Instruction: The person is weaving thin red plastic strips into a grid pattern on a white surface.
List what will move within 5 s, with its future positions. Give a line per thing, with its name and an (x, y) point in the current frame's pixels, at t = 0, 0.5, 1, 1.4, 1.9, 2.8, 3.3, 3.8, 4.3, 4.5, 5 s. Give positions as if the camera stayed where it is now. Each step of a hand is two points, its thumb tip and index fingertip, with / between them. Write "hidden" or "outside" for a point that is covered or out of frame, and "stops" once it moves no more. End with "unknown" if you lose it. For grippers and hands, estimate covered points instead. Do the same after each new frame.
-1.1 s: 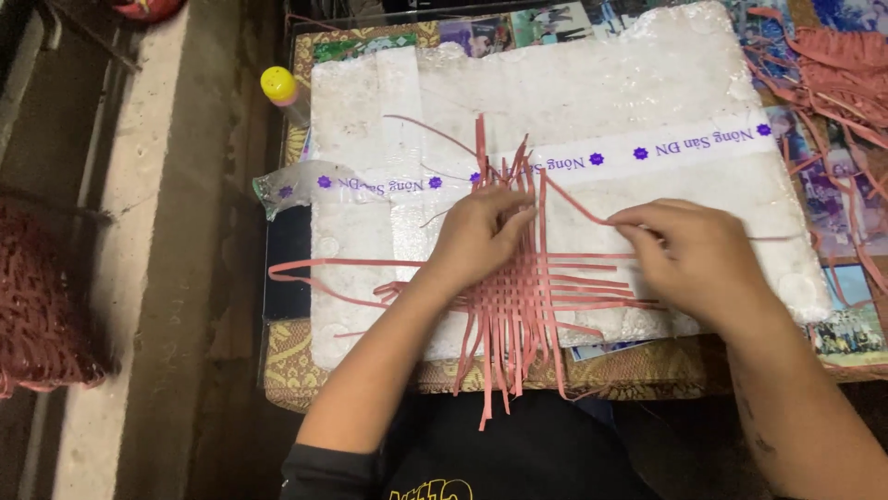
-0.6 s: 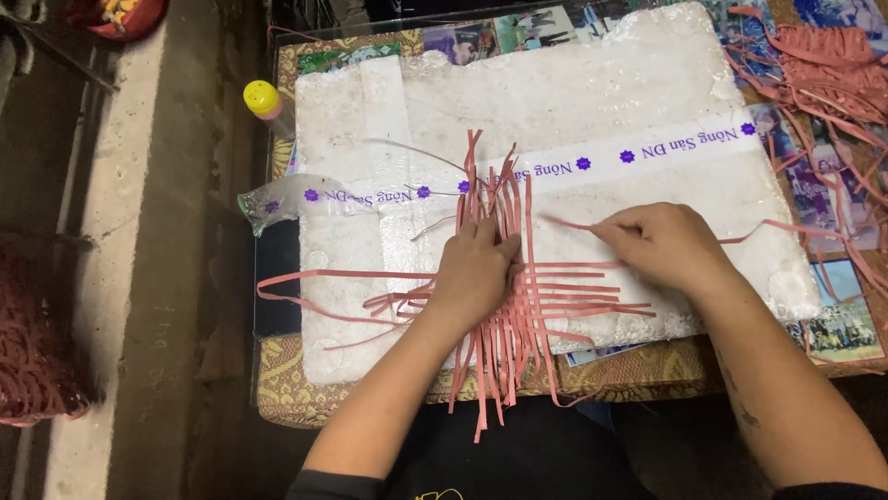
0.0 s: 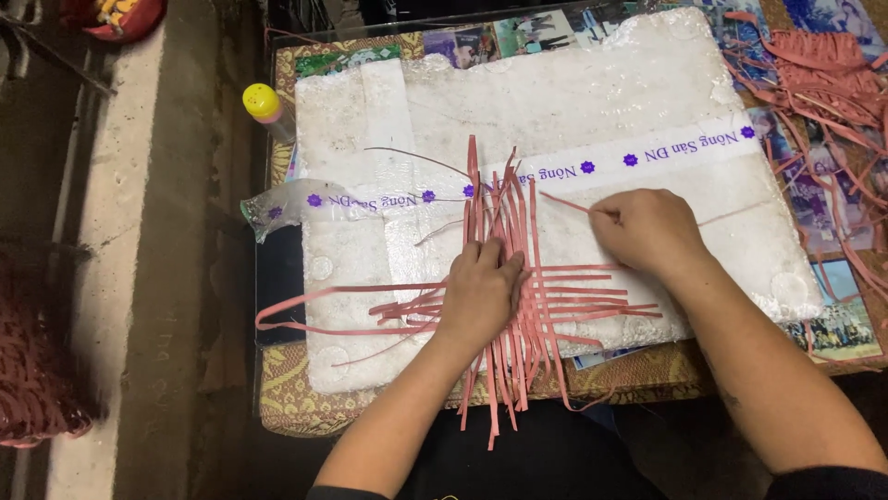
long red plastic strip: (680, 225) (663, 216) (659, 233) (659, 234) (645, 236) (642, 230) (638, 232) (642, 233) (625, 220) (626, 220) (626, 212)
left hand: (525, 273)/(520, 259) (521, 280)/(517, 258) (526, 281)/(510, 263) (513, 254)/(516, 246) (518, 252)/(509, 235) (517, 221)/(505, 234) (509, 226)/(502, 232) (500, 241)/(504, 232) (500, 250)/(519, 231) (499, 260)/(505, 238) (494, 260)/(495, 253)
right hand: (602, 218)/(593, 211) (570, 207)/(558, 203) (564, 246)/(557, 245) (562, 243)/(564, 246) (549, 244)/(541, 241) (546, 252)/(541, 245) (546, 245)/(541, 239) (546, 242)/(544, 246) (542, 239)/(532, 240) (540, 243)/(532, 242) (546, 246)/(539, 244)

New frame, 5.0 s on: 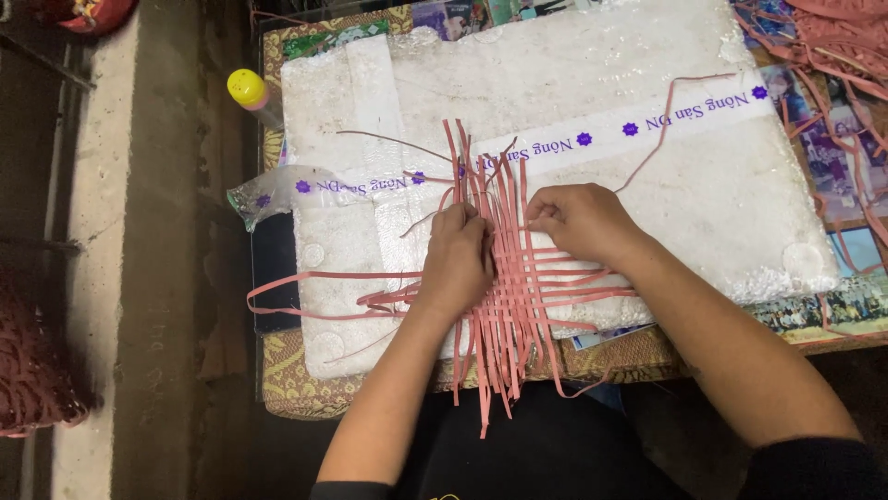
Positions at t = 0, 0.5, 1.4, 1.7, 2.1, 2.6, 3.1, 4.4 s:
long red plastic strip: (623, 187) (629, 177) (611, 190) (605, 189) (608, 193) (611, 198) (616, 188) (620, 198)
left hand: (489, 243)/(489, 235) (485, 240)/(482, 240) (482, 240)/(488, 226) (486, 235)/(496, 217) (496, 233)/(497, 220) (499, 238)/(496, 223) (499, 239)/(490, 221) (492, 207)/(489, 207)

